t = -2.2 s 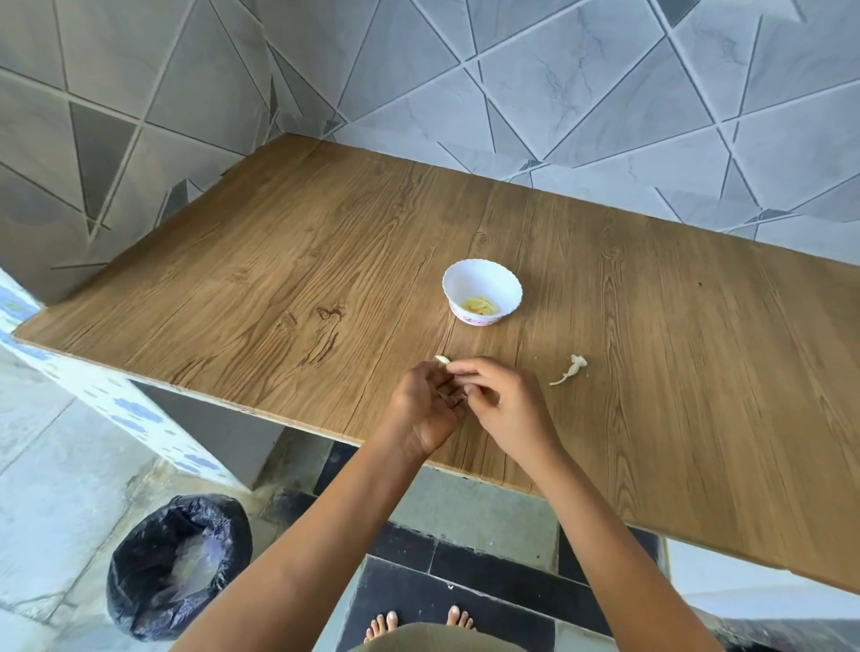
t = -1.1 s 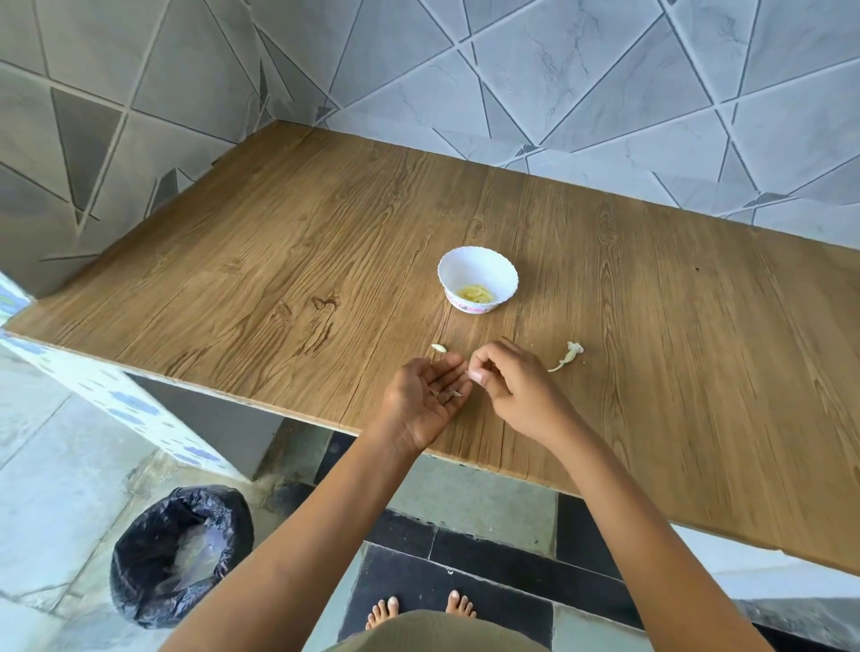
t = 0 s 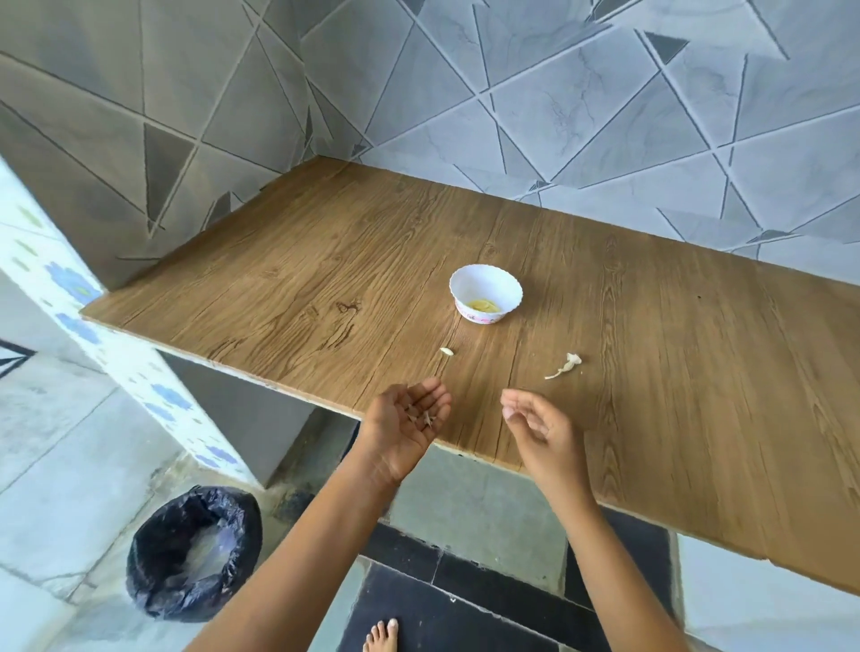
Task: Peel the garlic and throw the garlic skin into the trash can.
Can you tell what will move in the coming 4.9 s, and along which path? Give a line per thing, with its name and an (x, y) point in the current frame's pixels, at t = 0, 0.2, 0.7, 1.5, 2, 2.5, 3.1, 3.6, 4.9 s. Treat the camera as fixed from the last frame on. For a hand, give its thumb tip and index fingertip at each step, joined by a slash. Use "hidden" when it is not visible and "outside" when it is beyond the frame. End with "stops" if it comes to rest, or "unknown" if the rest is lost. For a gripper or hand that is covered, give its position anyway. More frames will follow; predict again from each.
garlic skin scraps: (422, 418) (370, 441) (68, 538) (163, 568) hidden hidden hidden hidden hidden
garlic stalk with root base: (568, 364) (568, 364) (568, 364) (568, 364) (568, 364) (568, 364) (568, 364) (568, 364) (589, 361)
left hand: (411, 390)/(444, 386) (355, 414)/(390, 404) (49, 513)/(76, 492) (140, 550)/(159, 553) (160, 554)/(182, 549) (139, 520)/(140, 514) (229, 397)/(239, 375) (446, 347)/(459, 336) (573, 358)/(576, 363)
right hand: (503, 411)/(497, 395) (451, 420)/(437, 407) (127, 487)/(115, 482) (171, 536)/(169, 536) (159, 546)/(162, 539) (163, 491)/(170, 481) (281, 421)/(293, 394) (543, 411)/(568, 400) (593, 374)/(598, 350)

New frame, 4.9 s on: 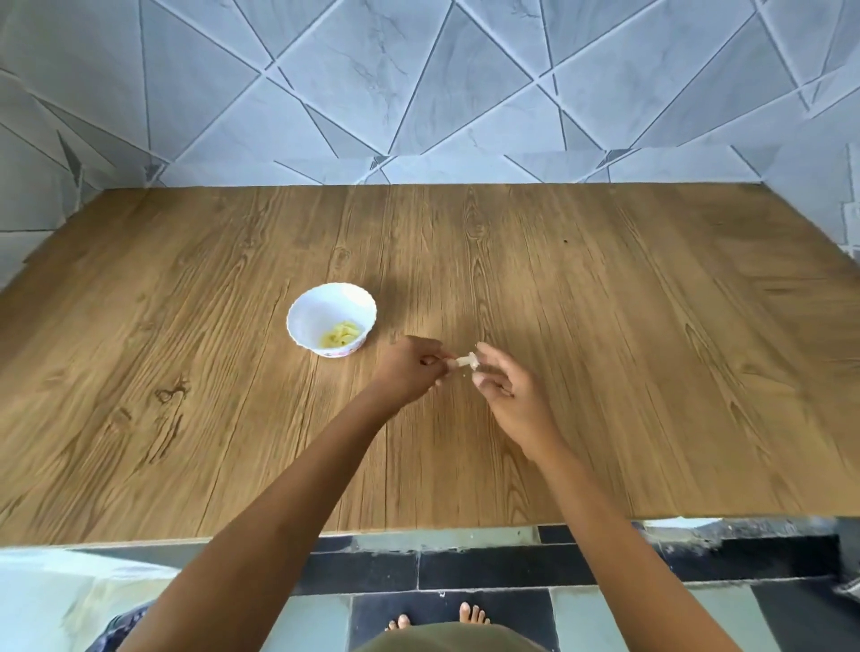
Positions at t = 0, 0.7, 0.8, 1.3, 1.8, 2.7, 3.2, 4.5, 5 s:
garlic stalk with root base: (468, 360) (453, 361) (454, 362) (446, 347) (441, 345) (461, 351) stops
small garlic clove: hidden hidden (436, 351) (429, 353) (402, 360) (395, 433) hidden (405, 416) (398, 413)
left hand: (449, 364)/(454, 368) (444, 359)/(441, 354) (436, 356)/(429, 350) (429, 356)/(428, 349) (397, 372)/(395, 363) (385, 424)/(397, 420) (366, 457)/(377, 445) (391, 418)/(388, 408) (388, 422)/(379, 409)
right hand: (473, 378)/(473, 346) (452, 361)/(448, 364) (457, 357)/(454, 360) (451, 349)/(451, 333) (433, 363)/(432, 355) (424, 436)/(434, 408) (424, 436)/(433, 412) (400, 418)/(395, 420) (407, 410)/(397, 417)

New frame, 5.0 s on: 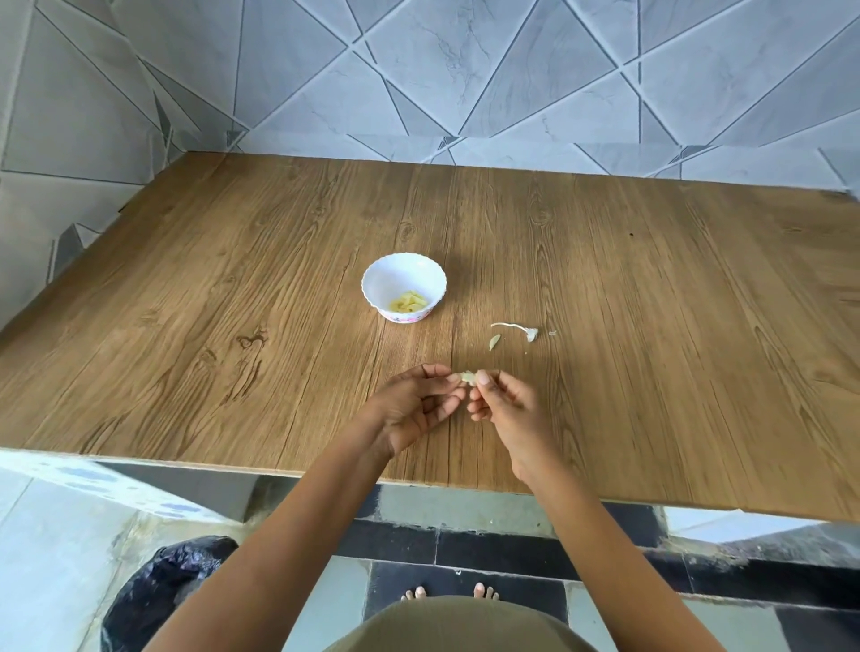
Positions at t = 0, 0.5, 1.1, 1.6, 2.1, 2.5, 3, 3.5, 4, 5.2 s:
small garlic clove: (468, 378) (470, 386) (479, 383) (476, 379) (468, 380) (460, 376) (460, 382) (453, 369) (450, 373) (374, 363)
left hand: (457, 386)/(451, 372) (440, 380)/(451, 380) (465, 383)/(469, 384) (466, 377)/(471, 381) (461, 379)/(466, 380) (452, 382)/(455, 372) (449, 383)/(456, 373) (444, 368)/(450, 369) (442, 369)/(445, 376) (366, 367)/(369, 360)
right hand: (476, 376)/(466, 382) (479, 382)/(473, 387) (485, 379)/(479, 389) (485, 384)/(481, 381) (476, 385)/(475, 388) (463, 385)/(464, 376) (468, 383)/(458, 384) (464, 386)/(470, 405) (455, 375)/(456, 368) (461, 403)/(459, 387)

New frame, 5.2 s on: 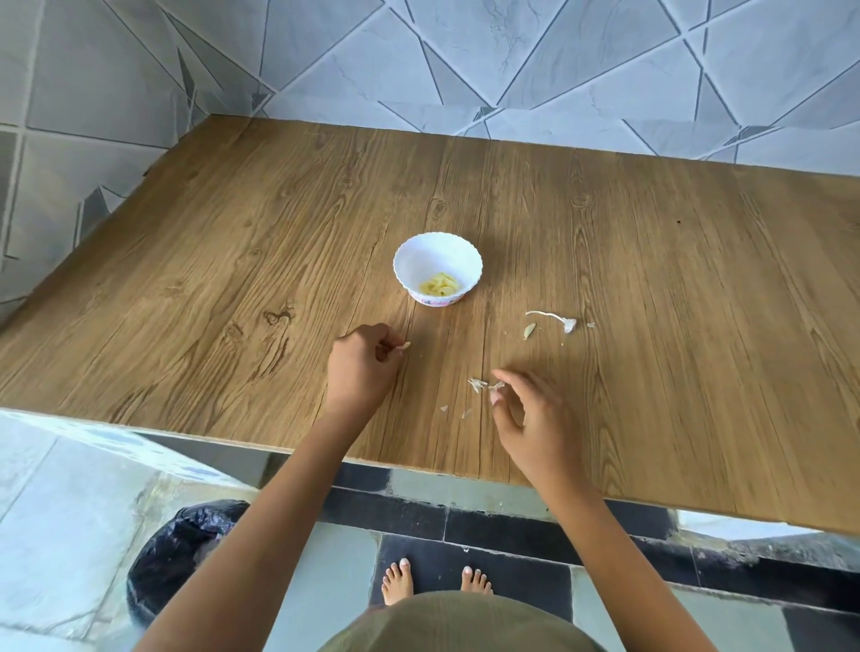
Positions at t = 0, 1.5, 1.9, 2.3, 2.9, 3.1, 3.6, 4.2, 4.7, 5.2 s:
garlic skin scraps: (481, 384) hidden hidden hidden (386, 393) (397, 399) (405, 384) (103, 556) (43, 638) hidden
left hand: (396, 350)/(399, 344) (419, 370)/(428, 366) (425, 351)/(454, 351) (424, 351)/(452, 351) (370, 359)/(397, 354) (384, 362)/(412, 357) (392, 348)/(421, 345) (72, 536)/(83, 513) (33, 615)/(37, 604) (177, 572)/(186, 563)
right hand: (495, 394)/(492, 377) (464, 408)/(446, 399) (436, 377)/(414, 368) (429, 374)/(420, 368) (454, 397)/(452, 408) (439, 373)/(436, 380) (429, 356)/(423, 346) (131, 506)/(103, 493) (62, 588)/(55, 579) (190, 558)/(188, 555)

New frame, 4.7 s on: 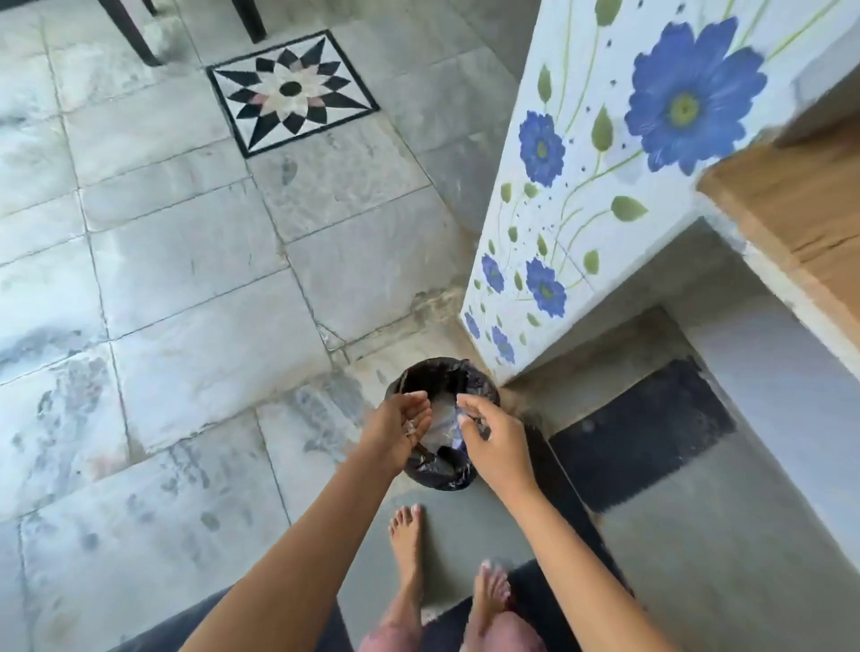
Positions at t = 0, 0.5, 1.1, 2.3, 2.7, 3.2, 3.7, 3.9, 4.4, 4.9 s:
right hand: (462, 417)/(456, 398) (450, 410)/(446, 403) (442, 410)/(447, 402) unknown

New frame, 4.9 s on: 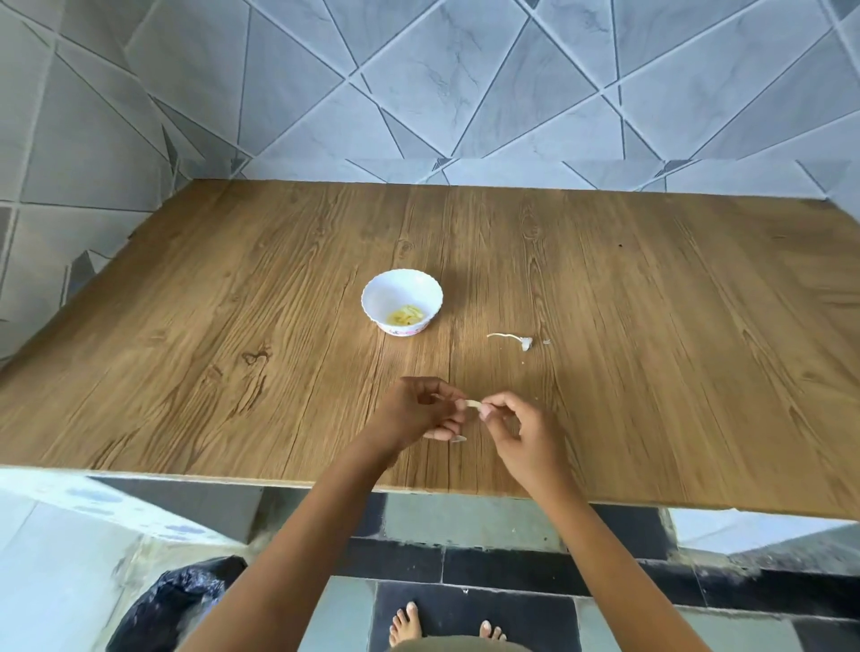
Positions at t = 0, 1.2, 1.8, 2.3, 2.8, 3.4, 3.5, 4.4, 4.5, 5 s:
slender garlic clove: (473, 403) hidden (462, 396) (457, 406) (464, 397) (463, 391) (461, 388) (464, 373) (461, 372) (456, 373)
left hand: (462, 405)/(466, 404) (445, 416)/(449, 421) (451, 391)/(454, 396) (446, 402)/(447, 410) (455, 396)/(455, 393) (453, 393)/(460, 382) (451, 387)/(455, 384) (450, 372)/(457, 372) (447, 370)/(453, 368) (443, 374)/(449, 375)
right hand: (483, 409)/(477, 411) (484, 425)/(497, 399) (464, 406)/(459, 405) (466, 403)/(472, 416) (461, 406)/(453, 411) (464, 395)/(461, 395) (470, 389)/(462, 389) (468, 381)/(465, 375) (467, 377)/(460, 376) (469, 373)/(459, 384)

